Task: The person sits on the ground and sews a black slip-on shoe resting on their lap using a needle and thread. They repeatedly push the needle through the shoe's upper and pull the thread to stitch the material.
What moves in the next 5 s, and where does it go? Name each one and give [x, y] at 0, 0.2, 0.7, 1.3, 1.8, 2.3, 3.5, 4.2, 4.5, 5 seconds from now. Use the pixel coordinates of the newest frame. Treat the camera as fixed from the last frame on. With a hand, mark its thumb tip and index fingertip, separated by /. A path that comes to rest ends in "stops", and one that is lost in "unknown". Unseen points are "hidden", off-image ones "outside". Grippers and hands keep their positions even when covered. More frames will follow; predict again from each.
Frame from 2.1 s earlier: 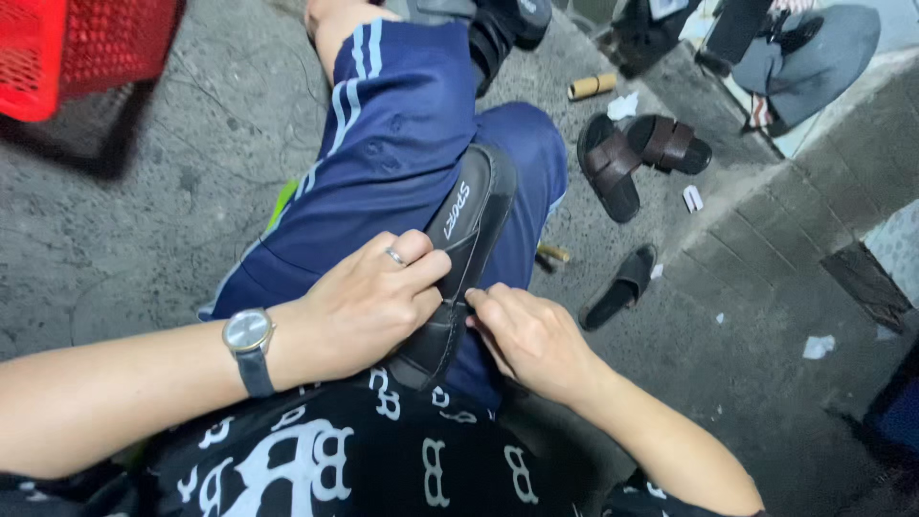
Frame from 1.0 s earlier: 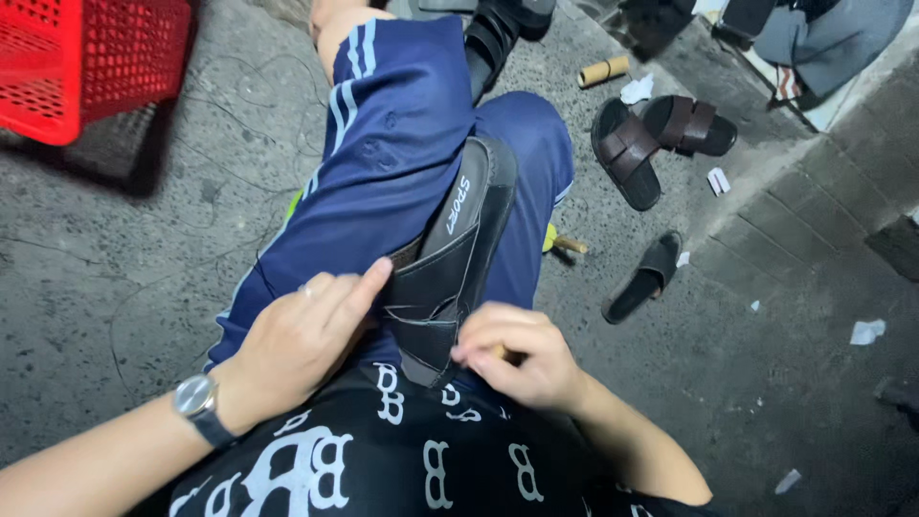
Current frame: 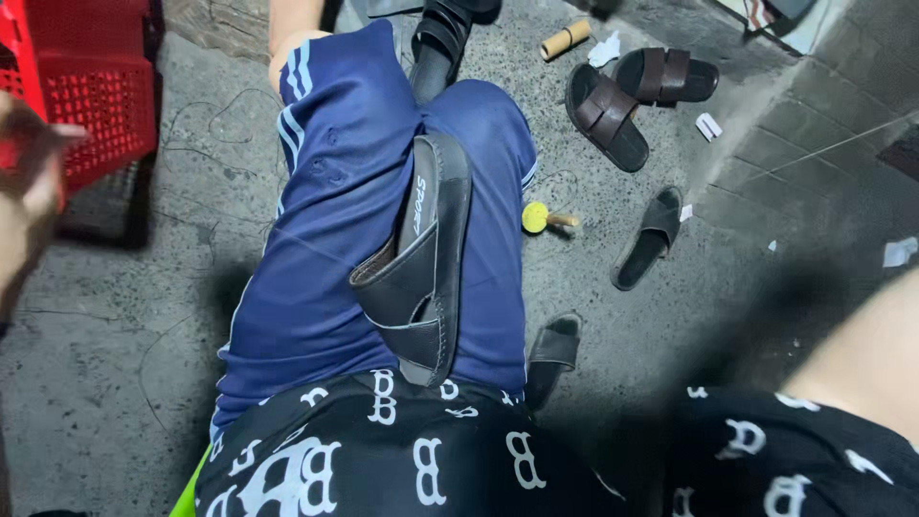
black SPORT slide sandal: [421, 261] [421, 261] [428, 261] [434, 277] [434, 277] [434, 270] [434, 269] [439, 266] [429, 268] [429, 268]
wooden-handled sewing awl: hidden hidden [462, 290] [431, 358] [466, 332] [504, 305] [457, 299] [527, 344] [514, 316] [513, 312]
thin dark sewing thread: [804, 155] hidden hidden hidden [175, 115] hidden hidden [468, 339] [463, 306] [478, 289]
left hand: [78, 132]/[48, 122] [346, 308]/[318, 246] [355, 222]/[367, 257] [427, 317]/[412, 311] [315, 172]/[302, 110] [411, 351]/[407, 256] [409, 281]/[430, 290] [411, 291]/[365, 259] [384, 375]/[383, 375] [402, 313]/[421, 303]
right hand: [586, 211]/[585, 199] [626, 152]/[621, 136] [463, 285]/[434, 264] [434, 362]/[430, 326] [512, 327]/[508, 307] [493, 305]/[458, 287] [458, 309]/[455, 287] [491, 356]/[482, 355] [476, 326]/[476, 312] [485, 304]/[489, 296]

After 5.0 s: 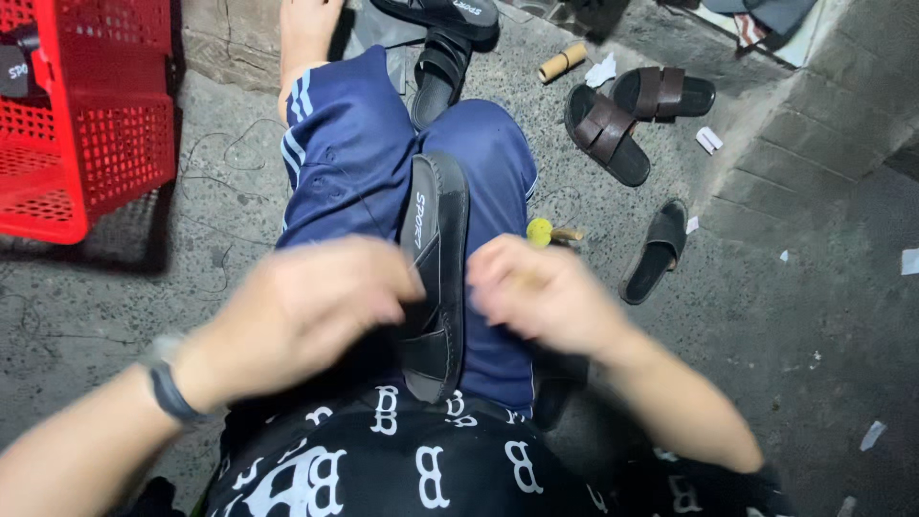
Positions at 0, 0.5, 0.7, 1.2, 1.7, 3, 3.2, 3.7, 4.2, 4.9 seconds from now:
wooden-handled sewing awl: [507, 313] [506, 309] [505, 308] [460, 290] [460, 290] [456, 296] [479, 294] [492, 296] [493, 289] [458, 293]
thin dark sewing thread: [473, 290] [489, 268] [483, 282] [469, 313] [459, 309] hidden hidden hidden hidden hidden
left hand: [393, 310]/[413, 301] [72, 64]/[146, 52] [381, 326]/[340, 286] [349, 306]/[324, 306] [331, 269]/[360, 310] [412, 317]/[412, 222] [377, 285]/[383, 302] [401, 285]/[417, 264] [388, 281]/[420, 252] [373, 281]/[412, 268]
right hand: [478, 304]/[482, 296] [879, 121]/[874, 96] [476, 305]/[459, 265] [473, 283]/[440, 260] [468, 282]/[440, 260] [465, 310]/[449, 289] [470, 312]/[454, 290] [467, 302]/[451, 274] [496, 299]/[457, 278] [467, 304]/[453, 284]

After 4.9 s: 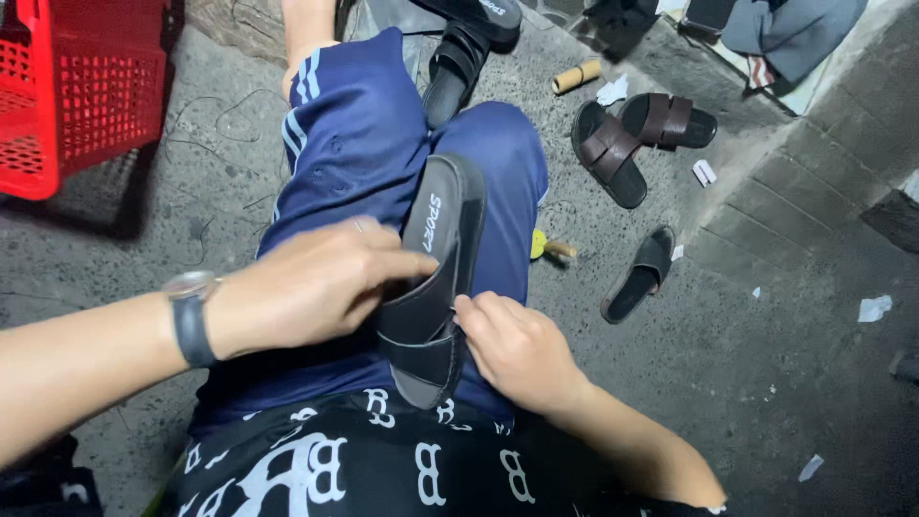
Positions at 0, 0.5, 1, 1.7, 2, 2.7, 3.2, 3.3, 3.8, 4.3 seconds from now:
black SPORT slide sandal: [435, 280] [520, 286] [457, 281] [446, 275] [440, 271] [434, 269] [436, 276] [431, 273] [441, 271] [457, 279]
wooden-handled sewing awl: [459, 310] [469, 314] [478, 319] [474, 313] [559, 337] [869, 425] [573, 290] [575, 285] [513, 307] hidden
left hand: [375, 290]/[417, 280] [486, 383]/[515, 302] [436, 304]/[420, 301] [432, 282]/[434, 266] [427, 281]/[444, 272] [159, 136]/[212, 75] [385, 263]/[384, 301] [358, 174]/[342, 223] [439, 337]/[443, 256] [451, 325]/[475, 215]
right hand: [468, 323]/[455, 299] [531, 349]/[519, 348] [490, 332]/[479, 314] [478, 323]/[475, 307] [526, 344]/[498, 299] [779, 376]/[786, 376] [502, 297]/[458, 276] [500, 287]/[455, 271] [506, 307]/[473, 282] [494, 323]/[489, 304]

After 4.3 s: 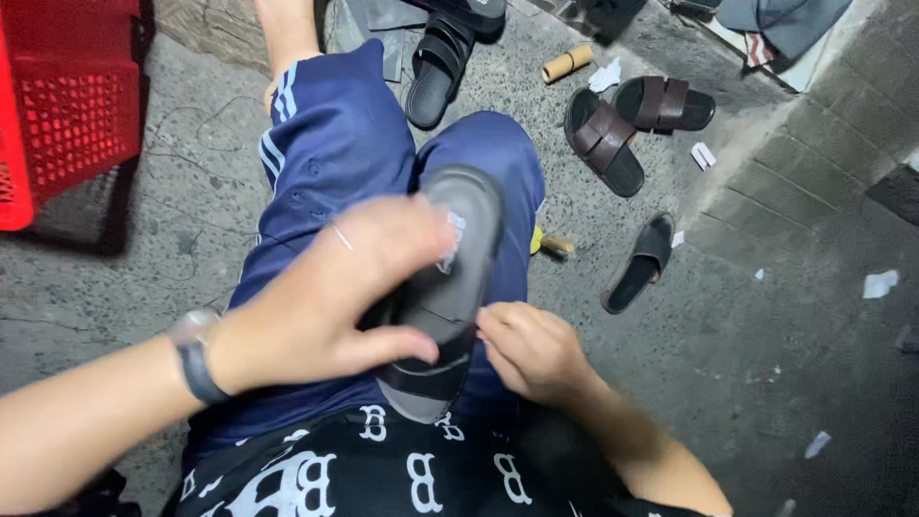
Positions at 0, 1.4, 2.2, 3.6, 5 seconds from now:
black SPORT slide sandal: [444, 293] [436, 279] [488, 308] [446, 293] [434, 279]
left hand: [433, 355]/[452, 238] [452, 362]/[455, 260] [449, 452]/[470, 291] [455, 396]/[471, 272] [420, 296]/[438, 281]
right hand: [486, 336]/[479, 316] [505, 329]/[470, 296] [518, 355]/[512, 349] [477, 337]/[471, 322] [510, 344]/[484, 313]

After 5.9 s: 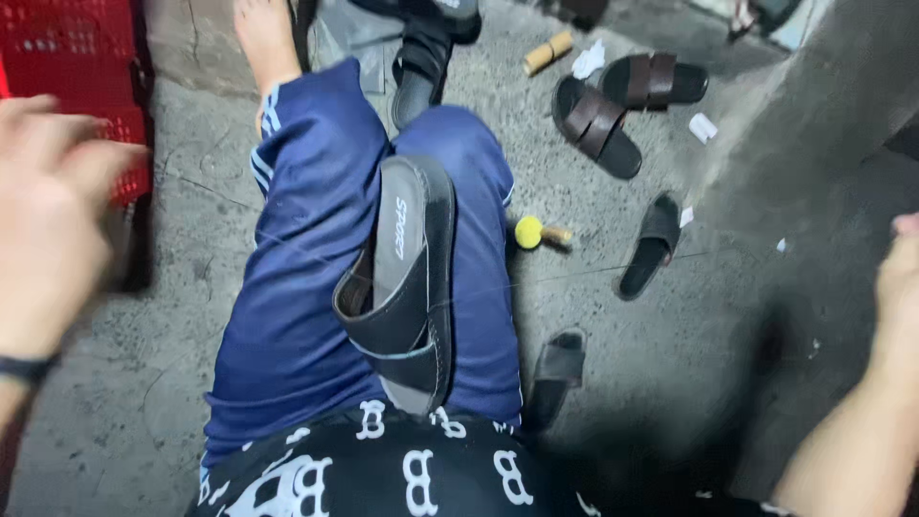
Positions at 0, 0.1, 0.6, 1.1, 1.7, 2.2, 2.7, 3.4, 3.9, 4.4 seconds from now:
black SPORT slide sandal: [404, 284] [404, 284] [404, 270] [413, 261] [409, 269] [402, 267] [405, 270] [399, 275] stops
wooden-handled sewing awl: hidden hidden hidden [439, 282] [441, 296] [470, 302] hidden hidden hidden [492, 298]
thin dark sewing thread: [574, 277] [728, 243] [465, 287] [469, 291] [479, 316] [472, 307] [442, 290] [438, 302] [435, 310] [491, 264]
left hand: [143, 180]/[160, 149] [283, 216]/[282, 199] [298, 163]/[298, 199] [404, 320]/[415, 268] [379, 275]/[380, 271] [347, 283]/[368, 300] [377, 281]/[387, 273] [322, 268]/[341, 237] [285, 266]/[300, 238] [315, 289]/[307, 290]

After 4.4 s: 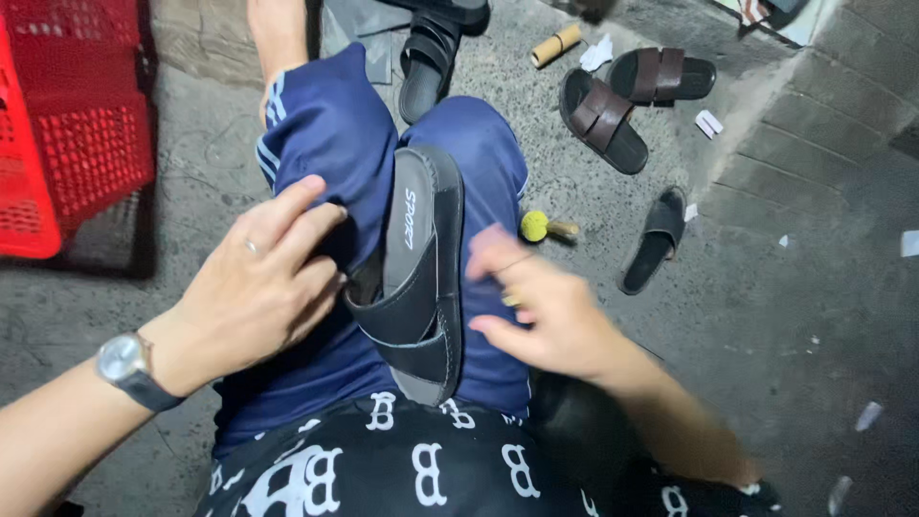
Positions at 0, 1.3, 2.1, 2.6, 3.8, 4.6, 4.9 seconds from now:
black SPORT slide sandal: [414, 277] [448, 268] [457, 253] [474, 246] [428, 273] stops
wooden-handled sewing awl: [511, 299] [481, 298] [484, 297] [523, 297] [463, 290] [514, 320] [537, 333]
thin dark sewing thread: [510, 266] hidden hidden hidden [435, 289] [450, 320] [473, 318]
left hand: [338, 290]/[329, 290] [429, 332]/[453, 228] [447, 378]/[453, 246] [479, 335]/[462, 242] [420, 292]/[433, 298] [394, 264]/[431, 248] [377, 273]/[415, 252]
right hand: [487, 307]/[531, 302] [489, 307]/[488, 294] [497, 309]/[491, 296] [530, 302]/[505, 299] [478, 306]/[467, 285] [484, 358]/[450, 352] [506, 329]/[510, 338]

